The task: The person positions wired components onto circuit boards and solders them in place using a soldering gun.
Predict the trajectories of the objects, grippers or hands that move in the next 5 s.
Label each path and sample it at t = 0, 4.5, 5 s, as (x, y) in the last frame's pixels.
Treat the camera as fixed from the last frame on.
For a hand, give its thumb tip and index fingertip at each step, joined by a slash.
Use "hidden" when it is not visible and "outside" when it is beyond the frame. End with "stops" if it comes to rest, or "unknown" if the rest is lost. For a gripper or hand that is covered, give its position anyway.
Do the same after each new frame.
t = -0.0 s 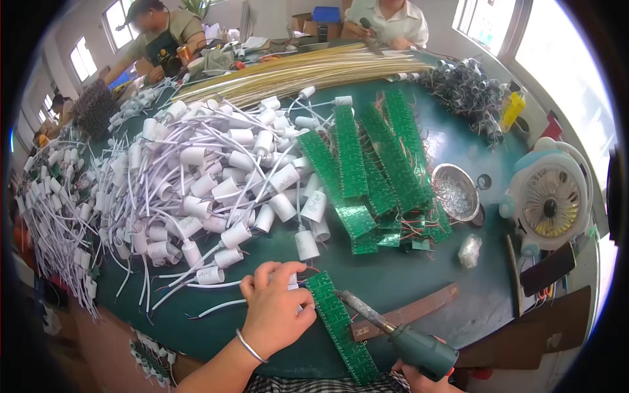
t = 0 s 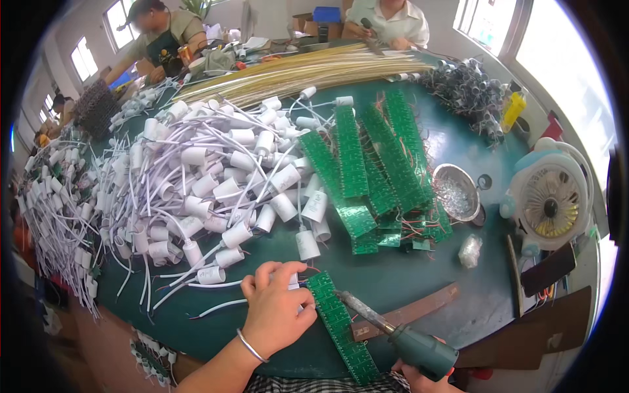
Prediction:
green soldering gun: (418, 349) (488, 273) (489, 270)
white wired socket: (291, 295) (293, 308) (293, 308)
right hand: (395, 369)/(405, 342) (491, 289)/(480, 274) (492, 288)/(479, 274)

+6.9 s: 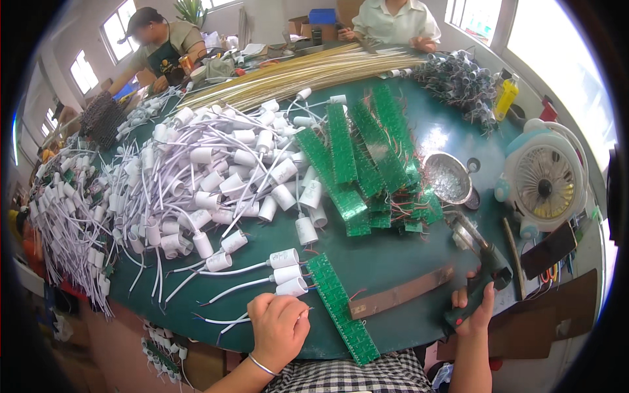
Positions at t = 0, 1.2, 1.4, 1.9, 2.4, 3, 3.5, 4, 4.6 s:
green soldering gun: (492, 265) (483, 294) (438, 341) (415, 350) (413, 354) (423, 348) (418, 350) (414, 349) (411, 349)
white wired socket: (292, 288) (308, 267) (312, 265) stops
white wired socket: (290, 316) (302, 305) (306, 305) stops
left hand: (302, 314)/(303, 310) (311, 305)/(309, 303) (316, 304)/(314, 302) stops
right hand: (492, 282)/(480, 266) (479, 316)/(466, 296) (415, 357)/(412, 339) (399, 360)/(403, 343) (394, 363)/(398, 347) (402, 359)/(403, 341) (398, 356)/(404, 342) stops

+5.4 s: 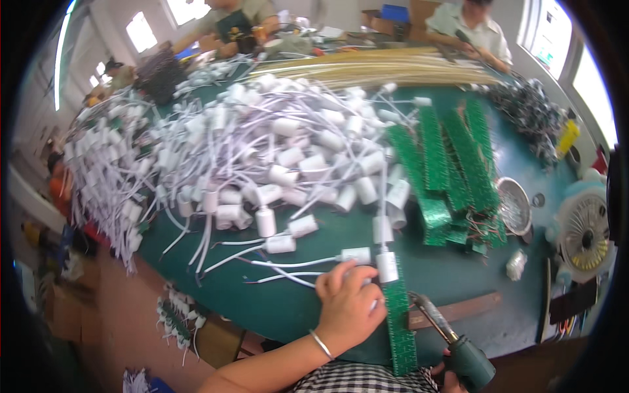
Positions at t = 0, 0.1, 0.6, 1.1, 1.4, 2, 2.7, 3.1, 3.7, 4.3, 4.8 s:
green soldering gun: (465, 355) (468, 354) (468, 357) (456, 366) (449, 372) (440, 377) (431, 375) (429, 374) (429, 376) (430, 371) (433, 373)
white wired socket: (371, 305) (366, 304) (364, 298) (352, 294) stops
white wired socket: (280, 244) (280, 244) (280, 244) (265, 240) (330, 331) (354, 319) (357, 318) stops
left hand: (376, 303)/(373, 302) (374, 302)/(370, 302) (374, 298)/(368, 289) (272, 254)/(265, 234) (344, 334)/(347, 329) (360, 318)/(361, 315) stops

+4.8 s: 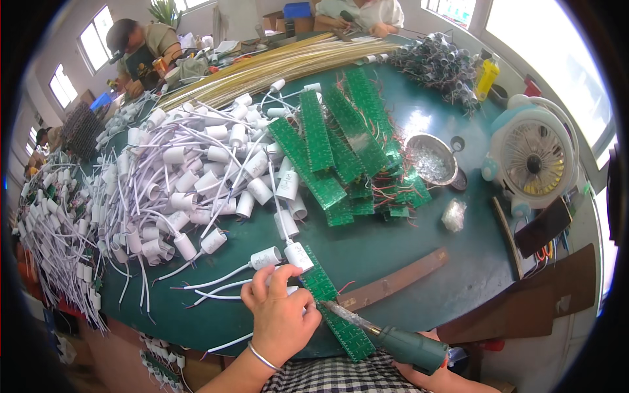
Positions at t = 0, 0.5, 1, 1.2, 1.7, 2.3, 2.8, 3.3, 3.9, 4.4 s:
green soldering gun: (407, 348) (405, 348) (403, 347) (413, 348) (413, 348) (407, 348) (410, 348) (411, 346) (512, 216) (488, 244)
right hand: (390, 362)/(404, 335) (390, 362)/(402, 334) (391, 359)/(394, 339) (390, 359)/(398, 337) (392, 358)/(400, 337) (392, 361)/(402, 335) (391, 360)/(400, 337) (394, 357)/(400, 336) (492, 229)/(495, 214) (484, 256)/(479, 242)

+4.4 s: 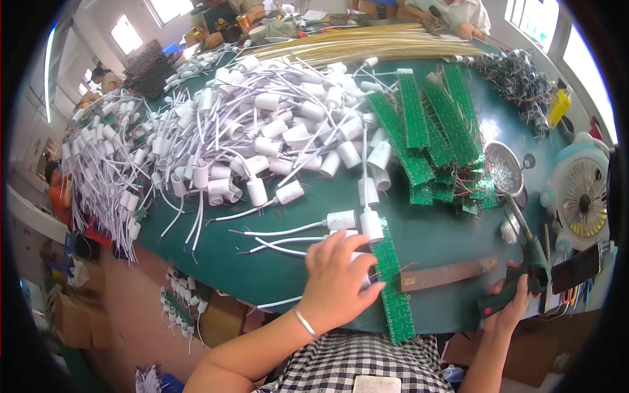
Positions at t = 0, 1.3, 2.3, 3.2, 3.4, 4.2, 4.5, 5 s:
green soldering gun: (532, 265) (527, 272) (530, 276) (459, 353) (454, 353) (444, 353) (441, 355) (448, 356)
white wired socket: (363, 281) (388, 254) stops
white wired socket: (289, 193) (287, 192) (349, 296) (354, 292) (354, 292) (357, 288) stops
left hand: (372, 286)/(368, 268) (294, 205)/(284, 179) (368, 293)/(370, 284) (365, 294)/(370, 286) stops
right hand: (526, 275)/(525, 262) (519, 285)/(516, 266) (520, 289)/(520, 268) (440, 357)/(443, 344) (435, 361)/(435, 349) (428, 359)/(439, 340) stops

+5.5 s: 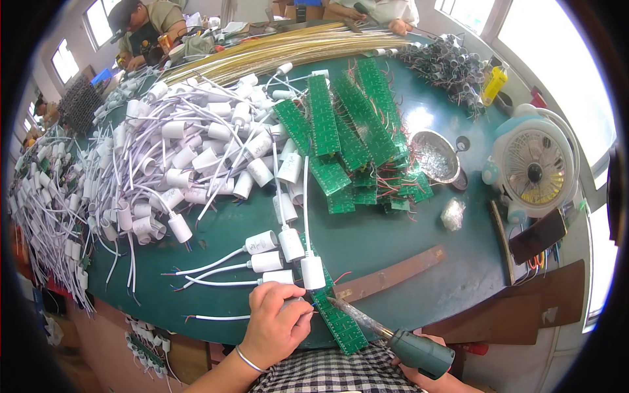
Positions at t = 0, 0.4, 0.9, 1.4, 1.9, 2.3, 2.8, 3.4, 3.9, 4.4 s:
green soldering gun: (417, 352) (415, 351) (409, 352) (425, 349) (423, 348) (431, 337) (442, 329) (429, 341) (428, 351) (413, 356)
white wired socket: (180, 228) (180, 228) (180, 228) (180, 228) (180, 228) (180, 228) (181, 229) (201, 309) (292, 324) (302, 324)
left hand: (306, 318)/(308, 309) (308, 313)/(310, 309) (308, 314)/(311, 311) (308, 314)/(309, 312) (307, 319)/(306, 306) (287, 312)/(302, 302) (186, 248)/(199, 233) (206, 304)/(198, 284) (307, 326)/(311, 320) (309, 321)/(308, 322)
right hand: (394, 356)/(399, 341) (393, 359)/(399, 341) (392, 362)/(396, 342) (401, 359)/(403, 339) (397, 359)/(400, 339) (411, 350)/(406, 334) (409, 345)/(404, 325) (409, 352)/(405, 334) (409, 362)/(408, 346) (398, 367)/(397, 361)

